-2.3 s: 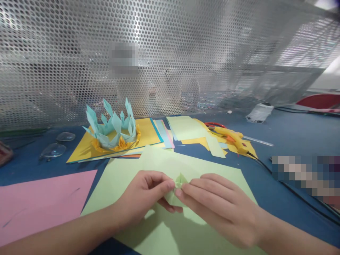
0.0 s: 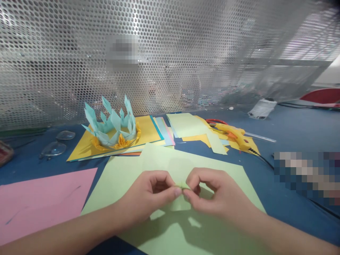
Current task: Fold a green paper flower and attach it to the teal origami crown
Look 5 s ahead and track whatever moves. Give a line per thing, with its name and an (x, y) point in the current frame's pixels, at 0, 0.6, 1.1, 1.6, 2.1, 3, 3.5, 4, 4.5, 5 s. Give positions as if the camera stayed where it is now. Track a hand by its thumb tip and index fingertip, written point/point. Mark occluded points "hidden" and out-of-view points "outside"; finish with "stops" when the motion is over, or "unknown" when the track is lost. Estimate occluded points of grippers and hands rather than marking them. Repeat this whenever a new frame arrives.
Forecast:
small folded green paper flower: (182, 188) (173, 178) (175, 185) (177, 185) (178, 187) (177, 186) (176, 186) (177, 188) (174, 185) (178, 184)
left hand: (184, 190)/(173, 200) (178, 178)/(168, 180) (178, 188)/(164, 185) (183, 197)/(179, 175) (182, 191)/(178, 181) (182, 188)/(181, 175) (178, 185)/(172, 174) (178, 188)/(170, 177) (177, 182)/(166, 175) (181, 183)/(171, 175)
right hand: (186, 192)/(195, 202) (181, 196)/(177, 200) (189, 190)/(184, 196) (187, 189)/(190, 199) (185, 195)/(191, 203) (179, 186)/(184, 183) (180, 182)/(181, 173) (172, 201)/(182, 215) (183, 191)/(186, 182) (183, 190)/(178, 197)

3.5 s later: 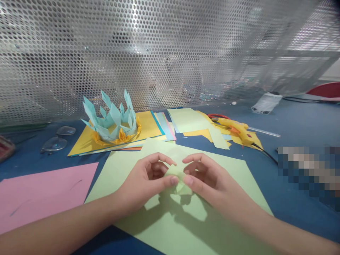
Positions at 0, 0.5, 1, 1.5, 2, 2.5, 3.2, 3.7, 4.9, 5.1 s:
small folded green paper flower: (178, 179) (179, 182) (176, 179) (179, 178) (179, 173) (180, 171) (181, 175) (175, 175) (177, 174) (179, 175)
left hand: (180, 178)/(173, 168) (179, 181)/(171, 171) (178, 175)/(168, 168) (182, 176)/(172, 169) (184, 186)/(180, 164) (181, 183)/(179, 152) (180, 175)/(175, 168) (181, 173)/(169, 168) (184, 174)/(181, 163) (187, 176)/(188, 162)
right hand: (182, 175)/(183, 166) (174, 194)/(184, 207) (184, 185)/(187, 176) (185, 184)/(179, 191) (185, 179)/(186, 186) (188, 176)/(181, 173) (188, 184)/(184, 187) (189, 182)/(179, 185) (193, 170)/(188, 174) (194, 171)/(190, 179)

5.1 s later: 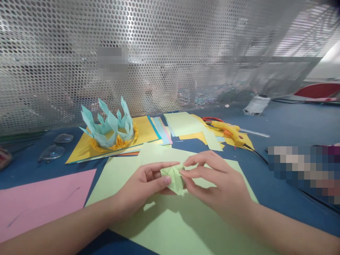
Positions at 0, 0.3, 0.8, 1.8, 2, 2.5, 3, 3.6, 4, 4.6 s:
small folded green paper flower: (174, 178) (174, 182) (173, 182) (173, 185) (173, 181) (177, 179) (175, 180) (174, 182) (169, 184) (170, 177)
left hand: (181, 179)/(182, 165) (183, 179)/(186, 176) (178, 174)/(179, 181) (176, 180)/(175, 164) (172, 169)/(174, 160) (177, 178)/(176, 184) (178, 183)/(178, 178) (176, 188)/(176, 169) (172, 188)/(173, 162) (176, 186)/(170, 158)
right hand: (187, 173)/(184, 181) (184, 181)/(183, 193) (182, 187)/(175, 190) (176, 189)/(185, 191) (177, 181)/(187, 184) (177, 181)/(189, 180) (181, 180)/(182, 175) (181, 186)/(174, 181) (177, 186)/(174, 188) (182, 185)/(171, 185)

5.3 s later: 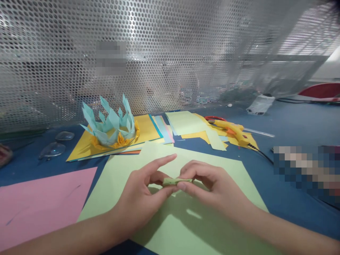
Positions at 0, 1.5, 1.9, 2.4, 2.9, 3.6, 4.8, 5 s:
small folded green paper flower: (174, 182) (175, 179) (172, 174) (172, 176) (174, 183) (175, 187) (175, 175) (175, 174)
left hand: (178, 186)/(175, 155) (178, 177)/(174, 160) (178, 175)/(174, 174) (180, 179)/(176, 180) (175, 172)/(180, 179) (176, 172)/(167, 195) (173, 174)/(172, 164) (172, 172)/(171, 164)
right hand: (177, 182)/(179, 189) (181, 178)/(176, 183) (181, 180)/(174, 163) (181, 174)/(179, 174) (186, 176)/(170, 180) (180, 178)/(178, 174) (178, 184)/(173, 184) (184, 182)/(179, 185)

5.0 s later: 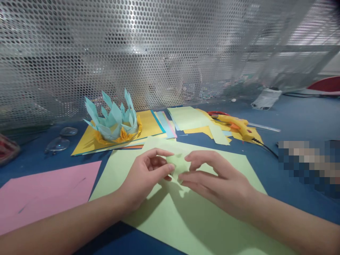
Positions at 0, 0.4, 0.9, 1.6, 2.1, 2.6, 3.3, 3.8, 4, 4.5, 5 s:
small folded green paper flower: (178, 166) (179, 165) (181, 168) (183, 171) (185, 176) (183, 179) (181, 173) (182, 182) (186, 181) (188, 175) (185, 170)
left hand: (176, 165)/(174, 158) (181, 169)/(177, 161) (184, 174)/(190, 164) (186, 183)/(181, 167) (176, 179)/(178, 177) (178, 173)/(181, 175) (181, 172)/(182, 174) (178, 185)/(185, 187) (182, 183)/(184, 190) (185, 184)/(184, 193) (182, 176)/(185, 182)
right hand: (187, 174)/(182, 177) (187, 168)/(186, 173) (186, 173)/(191, 174) (181, 172)/(190, 174) (187, 179)/(183, 178) (187, 174)/(184, 177) (186, 176)/(186, 183) (187, 182)/(189, 191) (190, 181)/(194, 191) (189, 174)/(202, 177) (188, 185)/(192, 189)

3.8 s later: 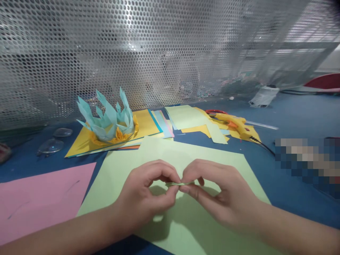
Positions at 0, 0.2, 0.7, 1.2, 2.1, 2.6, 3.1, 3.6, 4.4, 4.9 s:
small folded green paper flower: (178, 184) (182, 184) (184, 177) (182, 172) (181, 175) (184, 178) (186, 181) (181, 181) (187, 186) (182, 184)
left hand: (175, 187)/(181, 190) (178, 185)/(180, 193) (181, 187)/(179, 197) (178, 178)/(181, 185) (184, 184)/(181, 185) (182, 183)/(180, 187) (172, 185)/(185, 191) (173, 185)/(185, 190) (182, 198)/(187, 200) (186, 195)/(176, 176)
right hand: (184, 185)/(185, 194) (187, 183)/(190, 193) (186, 176)/(198, 180) (184, 187)/(188, 192) (190, 189)/(200, 199) (188, 186)/(199, 190) (193, 184)/(199, 187) (177, 184)/(191, 190) (184, 197)/(198, 200) (180, 193)/(191, 200)

